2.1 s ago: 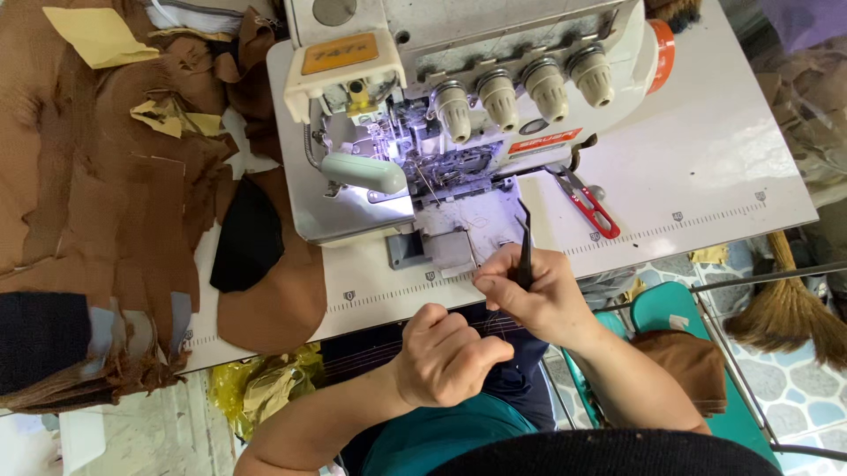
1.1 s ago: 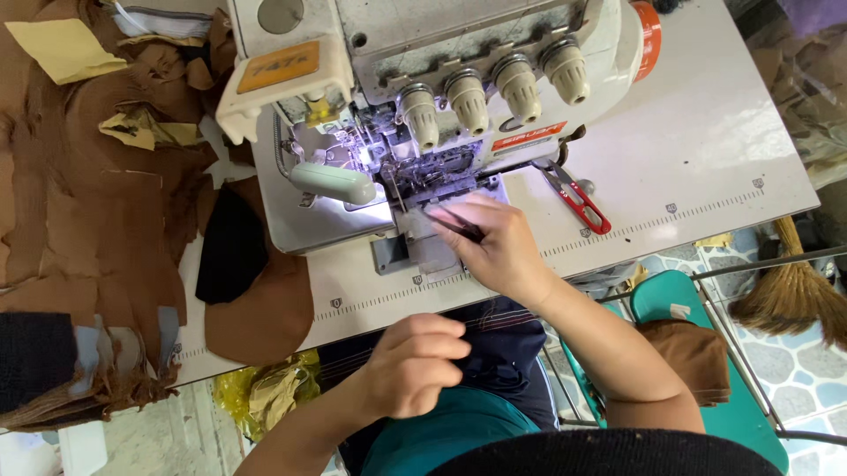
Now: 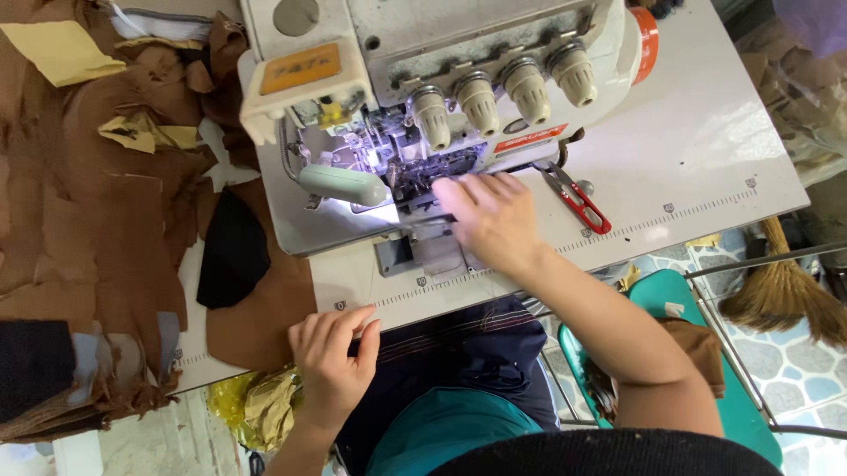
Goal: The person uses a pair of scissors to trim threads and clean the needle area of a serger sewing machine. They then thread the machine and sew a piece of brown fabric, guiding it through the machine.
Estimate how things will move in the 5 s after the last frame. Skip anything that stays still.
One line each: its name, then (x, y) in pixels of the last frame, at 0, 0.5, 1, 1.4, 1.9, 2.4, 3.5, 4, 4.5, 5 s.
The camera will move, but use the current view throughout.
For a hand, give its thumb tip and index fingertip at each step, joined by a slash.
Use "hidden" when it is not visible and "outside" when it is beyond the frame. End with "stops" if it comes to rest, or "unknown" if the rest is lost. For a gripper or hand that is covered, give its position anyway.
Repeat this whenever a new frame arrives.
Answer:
black curved tweezers: (443, 212) (432, 193) (432, 180) (460, 183) (466, 177) (469, 187) (474, 172) (479, 193) (541, 272) (558, 283)
thin brown thread: (384, 284) (359, 277) (360, 276) (422, 182) (433, 188) (432, 198) (436, 184) (429, 188) (490, 259) (493, 281)
left hand: (376, 318)/(372, 313) (351, 317)/(348, 302) (352, 324)/(346, 309) (409, 312)/(409, 285) (458, 271)/(452, 230) (450, 255)/(426, 204) (475, 263)/(475, 251) (419, 266)/(415, 251) (435, 269)/(447, 251) (489, 280)/(497, 274)
right hand: (476, 204)/(445, 191) (418, 181)/(415, 164) (414, 173)/(413, 164) (435, 191)/(438, 194) (445, 196)/(443, 194) (452, 196)/(446, 199) (487, 170)/(482, 176) (493, 176)/(490, 188) (502, 265)/(496, 272) (499, 286)/(500, 288)

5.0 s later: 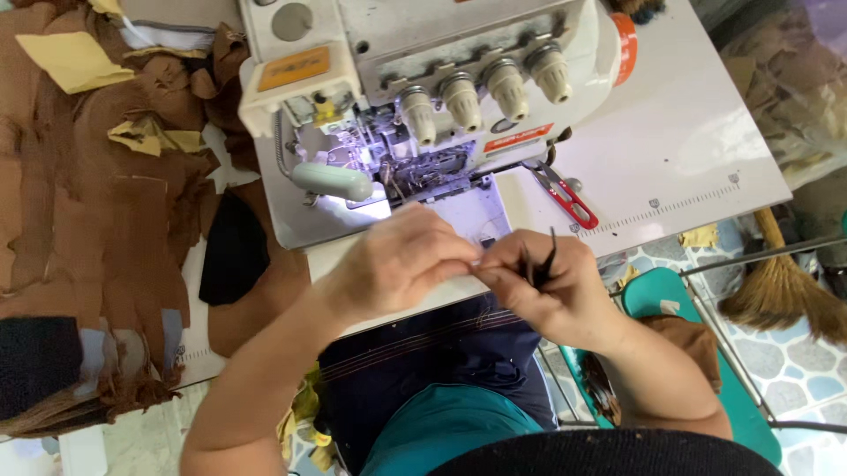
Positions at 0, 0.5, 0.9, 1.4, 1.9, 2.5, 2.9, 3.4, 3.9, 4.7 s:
black curved tweezers: (539, 268) (599, 274) (651, 275) (688, 256) (529, 157) (490, 133) (525, 166) outside outside hidden
thin brown thread: (476, 267) (513, 276) (548, 294) (568, 291) (437, 355) (410, 382) (379, 383) (390, 377) (369, 362) (338, 335)
left hand: (472, 266)/(479, 259) (500, 273)/(513, 260) (541, 278)/(548, 281) (558, 271)/(564, 278) (430, 337)/(426, 351) (404, 361)/(404, 374) (374, 374)/(380, 370) (390, 353)/(387, 359) (347, 349)/(362, 350) (322, 337)/(332, 338)
right hand: (483, 273)/(484, 275) (524, 281)/(518, 282) (554, 299)/(552, 299) (578, 299)/(572, 293) (500, 149)/(496, 148) (470, 127)/(478, 155) (511, 154)/(501, 153) outside outside outside

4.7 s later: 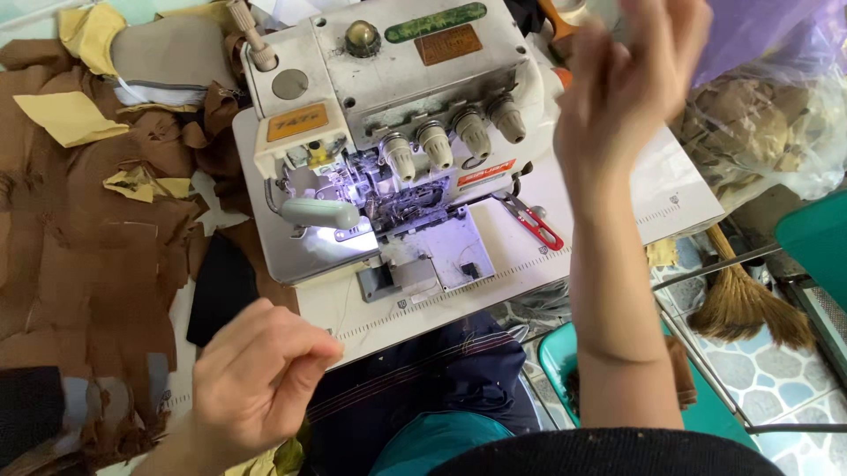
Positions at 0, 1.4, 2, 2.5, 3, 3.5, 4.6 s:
black curved tweezers: hidden (421, 236) (390, 225) (402, 225) (415, 220) (412, 226) (489, 230)
thin brown thread: (340, 352) (497, 369) (438, 389) (419, 386) (434, 371) (448, 349) (416, 394)
left hand: (327, 353)/(333, 355) (479, 380)/(490, 375) (416, 391)/(427, 393) (402, 387)/(410, 387) (414, 354)/(425, 366) (436, 339)/(440, 345) (383, 406)/(390, 396)
right hand: (601, 13)/outside (400, 245)/(386, 242) (375, 235)/(368, 242) (388, 222)/(416, 236) (421, 220)/(427, 216) (424, 198)/(423, 209) (475, 230)/(469, 212)

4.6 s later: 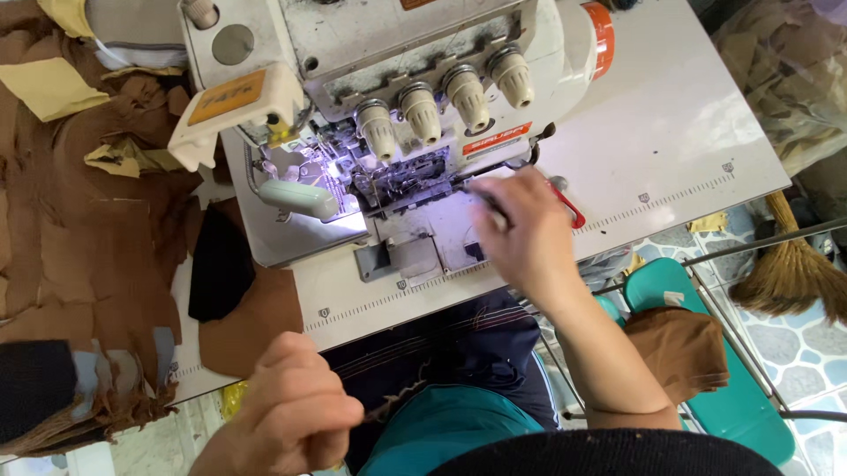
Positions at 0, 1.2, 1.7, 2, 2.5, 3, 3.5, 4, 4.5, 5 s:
black curved tweezers: (492, 205) (423, 222) (420, 208) (414, 204) (423, 199) (465, 185) (479, 180) (457, 184) (477, 247) (524, 272)
thin brown thread: (384, 403) (328, 372) (331, 366) (329, 364) (329, 362) (340, 346) (334, 338) (323, 360) (322, 411) (433, 343)
left hand: (344, 418)/(355, 403) (301, 381)/(313, 368) (303, 376)/(310, 368) (300, 375)/(308, 367) (302, 373)/(310, 367) (320, 351)/(329, 353) (315, 344)/(322, 349) (296, 384)/(306, 376) outside (460, 431)/(493, 426)
right hand: (476, 205)/(470, 184) (432, 241)/(423, 207) (418, 217)/(422, 194) (416, 208)/(429, 213) (425, 207)/(439, 208) (453, 202)/(448, 219) (457, 189)/(455, 201) (483, 191)/(460, 193) (444, 256)/(440, 235) (487, 267)/(473, 265)

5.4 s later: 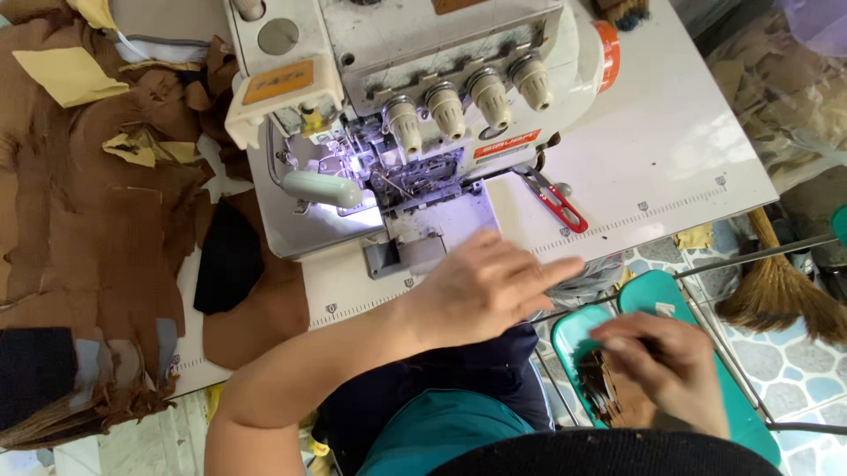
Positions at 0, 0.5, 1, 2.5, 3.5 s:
black curved tweezers: (651, 348) (721, 230) (571, 198) (601, 266) (612, 371)
red-handled thread snips: (555, 201) (555, 201) (584, 194) (623, 263) (619, 364)
thin brown thread: (582, 307) (556, 318) (449, 297) (506, 265) (533, 256)
left hand: (551, 304)/(579, 265) (536, 357)/(518, 360) (421, 286)/(424, 291) (479, 257)/(483, 254) (520, 246)/(518, 247)
right hand: (605, 342)/(592, 336) (719, 224)/(719, 194) (575, 194)/(572, 175) (584, 252)/(576, 263) (587, 364)/(577, 339)

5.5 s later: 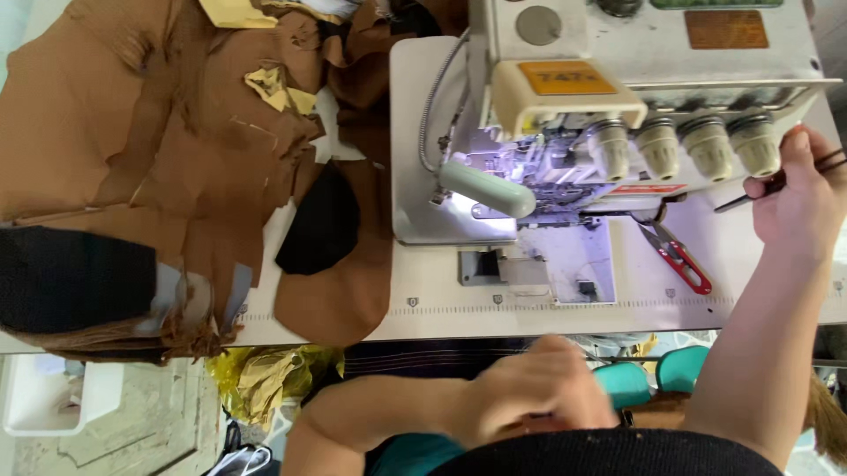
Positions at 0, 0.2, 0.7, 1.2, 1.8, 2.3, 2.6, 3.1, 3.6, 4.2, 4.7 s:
black curved tweezers: (778, 182) (783, 192) (780, 184) (615, 269) (596, 262) (576, 222) (559, 194) (541, 177) (532, 176) (539, 181) (529, 178)
thin brown thread: hidden hidden (746, 386) (559, 222) (549, 219) (549, 202) (528, 185) (528, 173) (518, 173) hidden hidden
orange and white handwheel: (797, 148) (805, 150) (787, 136) (778, 125) stops
left hand: (569, 435)/(580, 445) (685, 432)/(688, 439) (733, 373)/(742, 375) (550, 225)/(560, 227) (540, 224)/(550, 221) (542, 240)/(534, 198) (550, 318)/(537, 251) (474, 225)/(478, 211) (459, 199)/(461, 185) (465, 194)/(459, 204) (461, 189)/(460, 198)
right hand: (797, 123)/(788, 141) (805, 126)/(803, 153) (810, 97)/(811, 120) (616, 273)/(616, 248) (578, 255)/(585, 238) (583, 227)/(576, 216) (565, 203)/(559, 194) (558, 195)/(550, 182) (549, 190)/(541, 181) (553, 192)/(550, 181) (536, 184)/(534, 174)

